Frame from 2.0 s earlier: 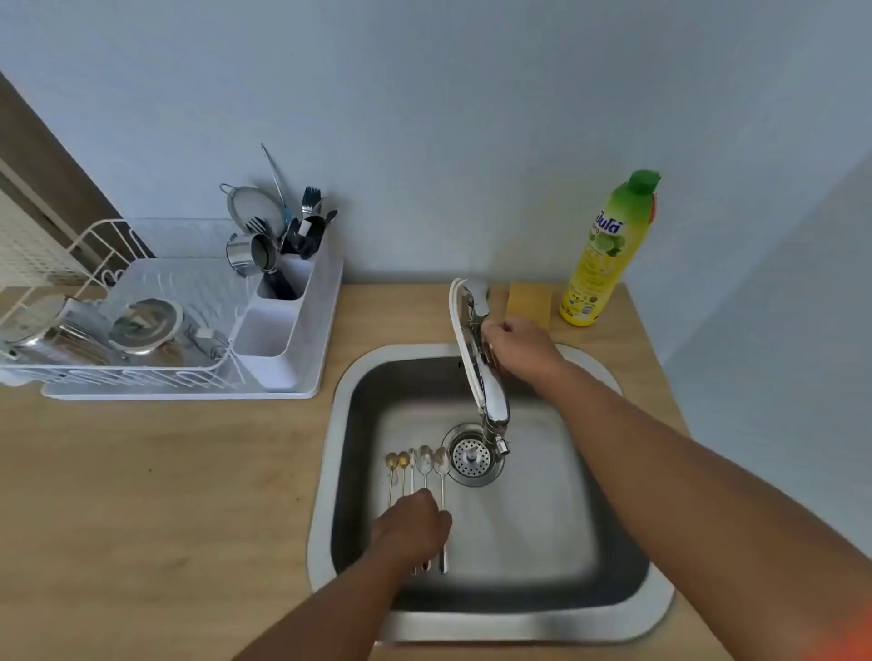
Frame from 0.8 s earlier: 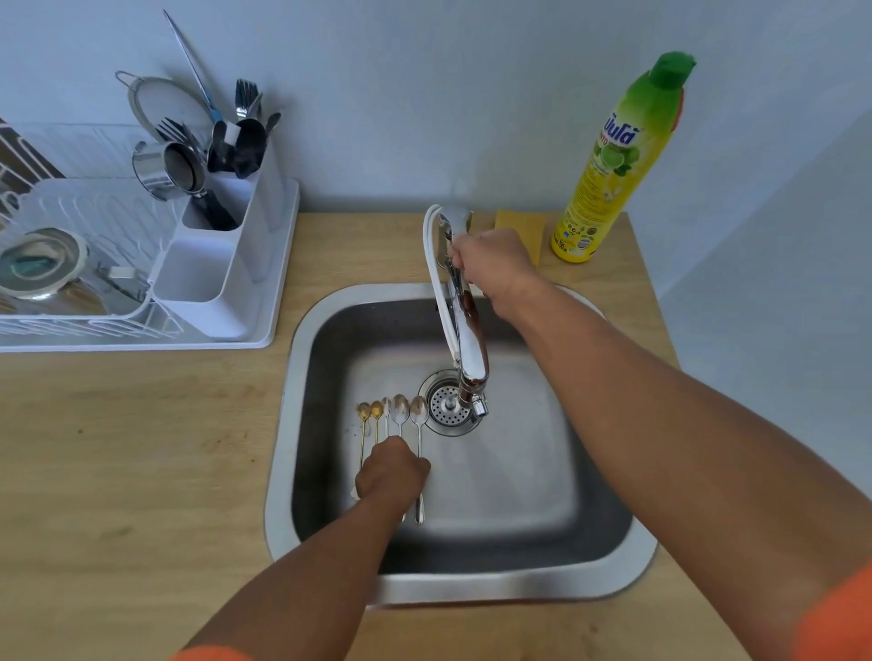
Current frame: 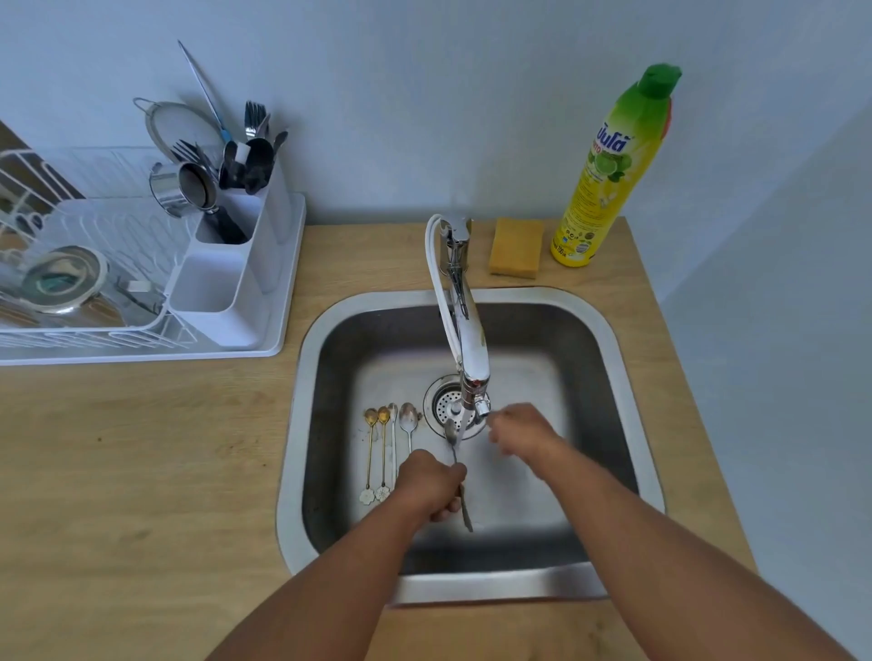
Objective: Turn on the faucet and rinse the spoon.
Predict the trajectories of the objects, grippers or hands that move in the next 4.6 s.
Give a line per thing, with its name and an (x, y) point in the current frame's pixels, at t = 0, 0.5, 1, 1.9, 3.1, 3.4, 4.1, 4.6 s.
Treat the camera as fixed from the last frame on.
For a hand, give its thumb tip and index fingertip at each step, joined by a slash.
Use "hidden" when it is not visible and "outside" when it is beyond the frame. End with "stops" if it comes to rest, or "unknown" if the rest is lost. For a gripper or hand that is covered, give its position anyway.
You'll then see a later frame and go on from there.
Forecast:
long silver spoon: (458, 470) (476, 472) (482, 482) (472, 480) (472, 479) (478, 472) (488, 471) (492, 473)
left hand: (453, 473)/(456, 492) (481, 466)/(486, 492) (469, 448)/(470, 460) (461, 430)/(463, 441) (468, 429)/(463, 437) (445, 412)/(466, 422) (454, 410)/(473, 419) (476, 419)/(490, 429)
right hand: (489, 416)/(489, 434) (476, 471)/(475, 473) (485, 475)/(476, 486) (465, 466)/(450, 481) (468, 460)/(456, 480) (470, 452)/(458, 476) (478, 452)/(472, 473) (478, 443)/(475, 462)

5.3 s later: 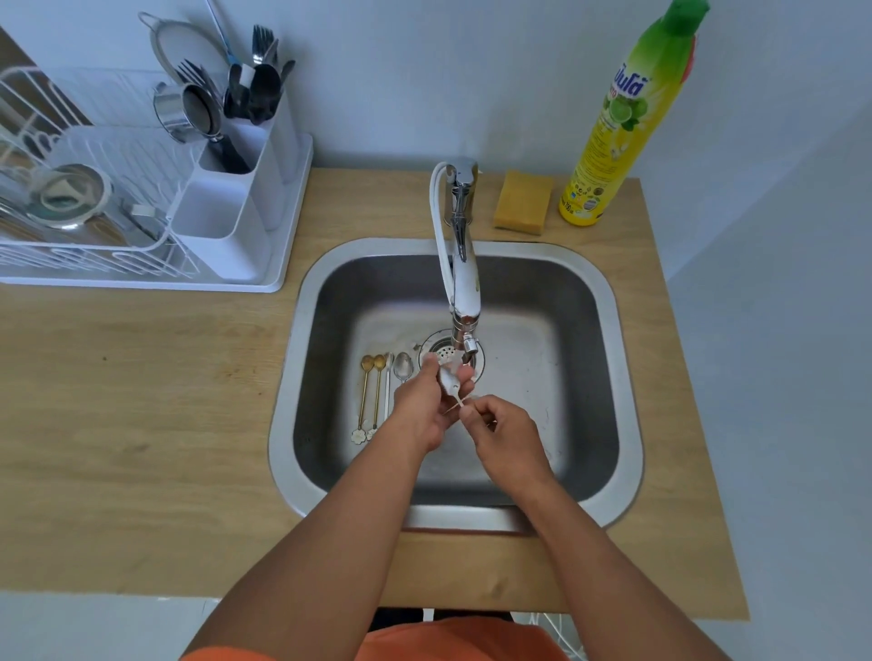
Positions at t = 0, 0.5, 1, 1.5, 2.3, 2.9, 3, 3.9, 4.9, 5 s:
long silver spoon: (471, 420) (471, 416) (470, 420) (475, 414) (475, 431) (471, 420) (456, 393) (463, 383) (449, 388) (446, 396)
left hand: (434, 357)/(463, 368) (474, 382)/(474, 384) (436, 354)/(464, 360) (452, 356)/(475, 357) (452, 352)/(465, 375) (445, 363)/(457, 369) (437, 351)/(448, 355) (465, 368)/(476, 386) (449, 400)/(458, 409) (446, 396)/(458, 408)
right hand: (466, 406)/(460, 418) (467, 402)/(460, 414) (464, 403)/(458, 416) (471, 401)/(465, 399) (462, 405)/(451, 418) (460, 390)/(451, 406) (460, 395)/(451, 410) (474, 406)/(465, 421) (450, 362)/(447, 368) (440, 369)/(435, 375)

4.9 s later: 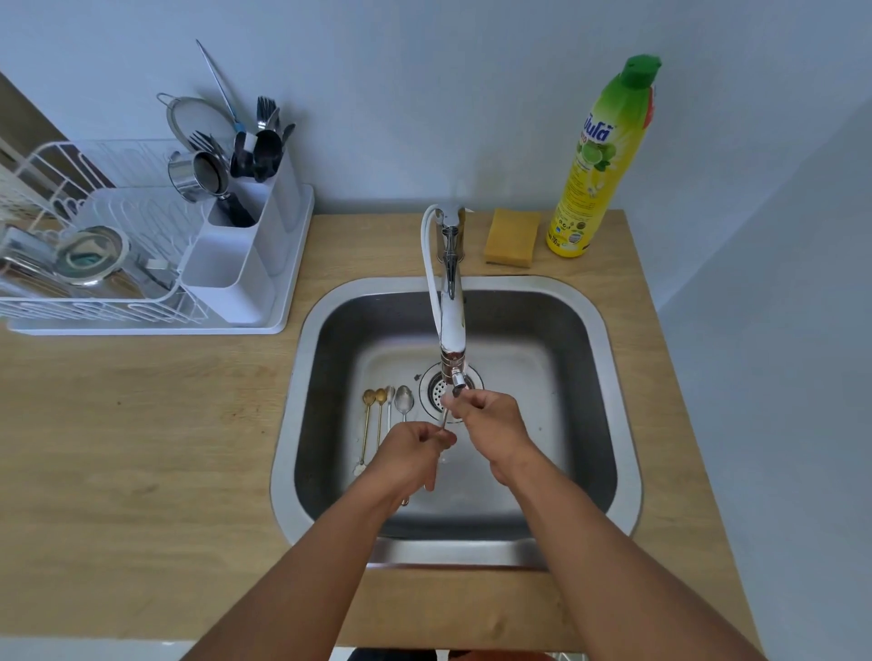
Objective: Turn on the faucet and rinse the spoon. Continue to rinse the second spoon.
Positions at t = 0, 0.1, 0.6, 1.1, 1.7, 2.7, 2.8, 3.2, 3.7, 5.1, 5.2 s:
long silver spoon: (444, 421) (441, 429) (466, 408) (495, 444) (485, 444) stops
long silver spoon: (405, 418) (405, 418) (405, 418) (405, 418) (402, 431) (420, 418) (426, 417) (452, 418) (465, 415) (466, 442) (470, 442)
left hand: (446, 432)/(455, 442) (443, 428)/(455, 440) (452, 459)/(460, 470) (397, 442)/(399, 453) (410, 439)/(393, 450) (435, 431)/(432, 449) (442, 431)/(444, 449) (447, 437)/(450, 442) (445, 388)/(447, 389) (453, 386)/(448, 368) (463, 387)/(458, 374)
right hand: (446, 395)/(443, 400) (436, 402)/(432, 408) (471, 377)/(467, 389) (493, 421)/(495, 433) (486, 418)/(497, 428) (436, 412)/(443, 420) (439, 419)/(444, 424) (459, 435)/(460, 437) (463, 433)/(477, 455) (477, 423)/(480, 430) (481, 431)/(482, 438)

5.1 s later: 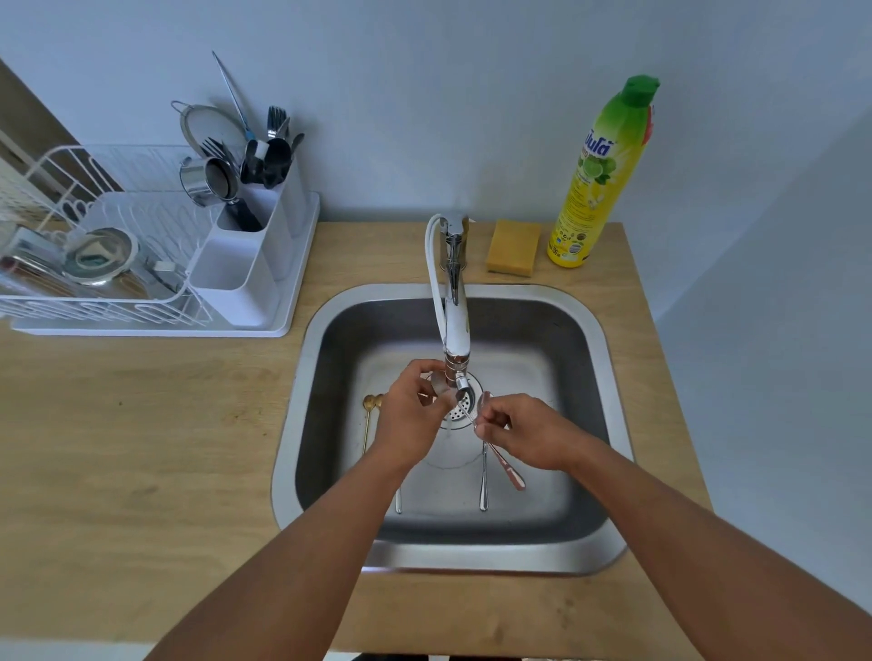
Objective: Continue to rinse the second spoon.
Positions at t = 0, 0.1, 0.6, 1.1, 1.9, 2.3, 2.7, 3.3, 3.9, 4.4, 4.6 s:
long silver spoon: (480, 435) (483, 435) (482, 446) (494, 451) (488, 451) (481, 457) (481, 449) stops
left hand: (455, 391)/(450, 373) (465, 393)/(460, 379) (442, 407)/(443, 395) (433, 419)/(449, 415) (439, 395)/(451, 412) (454, 415)/(446, 402) (423, 405)/(453, 407) (468, 408)/(462, 417) (421, 407)/(456, 411) (427, 385)/(458, 387) (441, 388)/(462, 396)
right hand: (478, 429)/(482, 436) (482, 436)/(483, 444) (484, 445)/(483, 454) (499, 452)/(497, 461) (490, 451)/(486, 461) (480, 460)/(480, 463) (480, 453)/(480, 457) (476, 441)/(475, 454) (485, 442)/(484, 452) (473, 441)/(474, 450) (476, 446)/(476, 457)

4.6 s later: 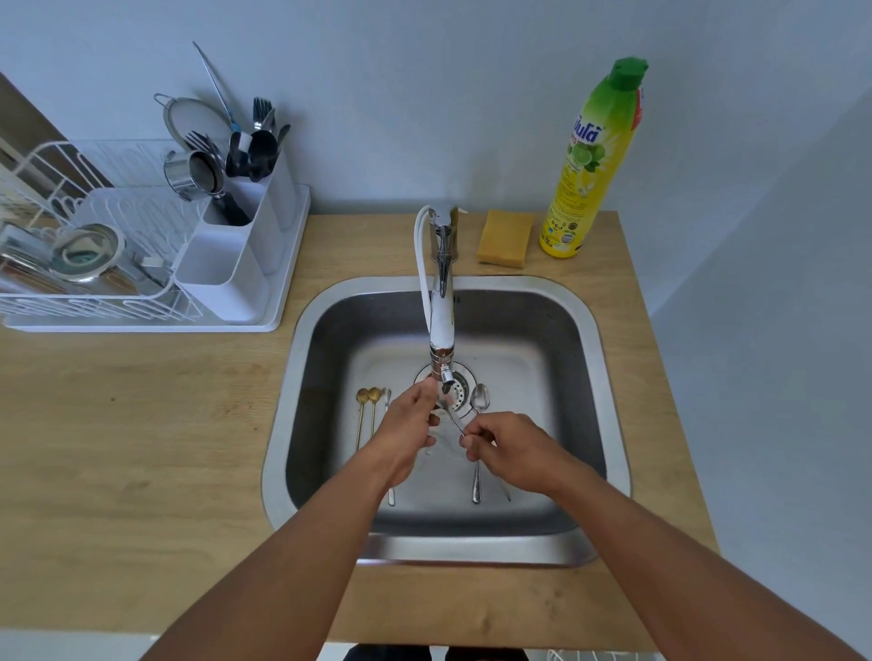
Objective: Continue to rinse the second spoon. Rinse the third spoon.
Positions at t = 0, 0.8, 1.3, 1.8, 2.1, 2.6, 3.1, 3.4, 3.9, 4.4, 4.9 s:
long silver spoon: (470, 440) (463, 435) (432, 436) (449, 426) (448, 416) (433, 422) (461, 400) (497, 421) (498, 443) stops
slim silver spoon with tiny bowl: (390, 443) (390, 443) (390, 443) (390, 443) (390, 443) (390, 443) (390, 443) (390, 443) (390, 443) (380, 383) (391, 362)
left hand: (430, 381)/(452, 388) (438, 395)/(452, 411) (449, 406)/(451, 423) (449, 429)/(454, 448) (439, 434)/(441, 450) (432, 407)/(438, 422) (434, 440)/(437, 454) (402, 449)/(402, 452) (391, 433)/(378, 442) (397, 429)/(382, 438) (411, 429)/(397, 438)
right hand: (466, 439)/(466, 450) (461, 432)/(458, 444) (451, 404)/(448, 415) (454, 395)/(454, 406) (460, 387)/(456, 400) (436, 404)/(429, 416) (476, 375)/(470, 389) (501, 398)/(519, 411) (500, 415)/(509, 432) (501, 408)/(512, 430) (424, 410)/(436, 429)

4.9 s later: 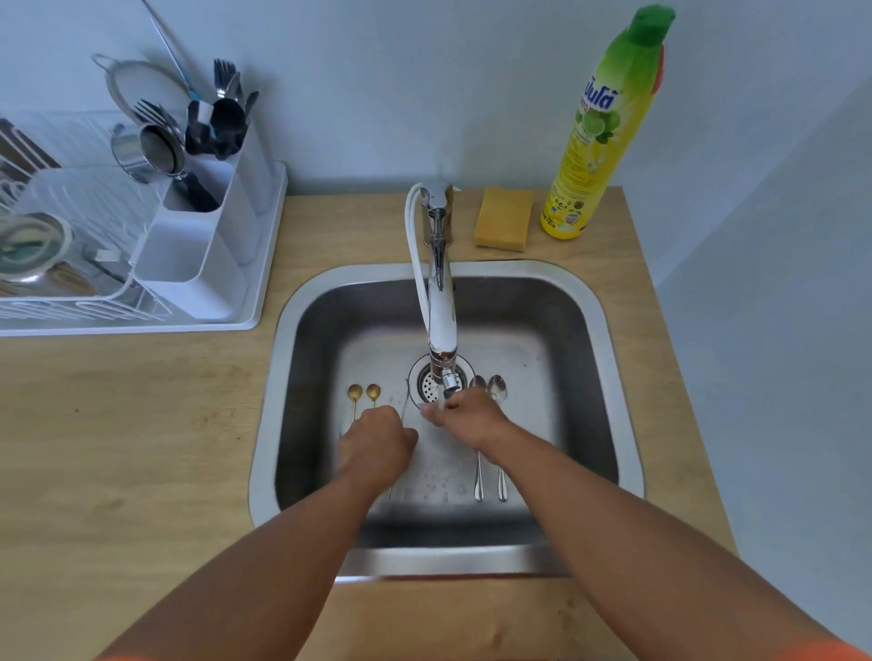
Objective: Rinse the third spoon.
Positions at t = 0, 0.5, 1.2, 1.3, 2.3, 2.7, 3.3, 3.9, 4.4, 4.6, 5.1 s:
slim silver spoon with tiny bowl: (401, 429) (445, 455) (486, 444) (487, 448) (475, 456) (478, 457) (481, 440) (481, 455) (481, 461) stops
left hand: (408, 427)/(394, 438) (429, 422)/(423, 431) (435, 390)/(442, 391) (448, 394)/(443, 391) (425, 379)/(435, 380) (429, 376)/(442, 377) (427, 383)/(449, 398) (437, 382)/(438, 393) (426, 377)/(437, 384) (434, 394)/(442, 379) (431, 381)/(440, 383)
right hand: (421, 408)/(435, 428) (442, 427)/(436, 430) (454, 417)/(458, 423) (455, 420)/(459, 425) (451, 416)/(452, 424) (456, 419)/(454, 431) (457, 417)/(461, 427) (457, 416)/(458, 434) (461, 417)/(461, 436) (464, 417)/(458, 429) (458, 419)/(462, 437)

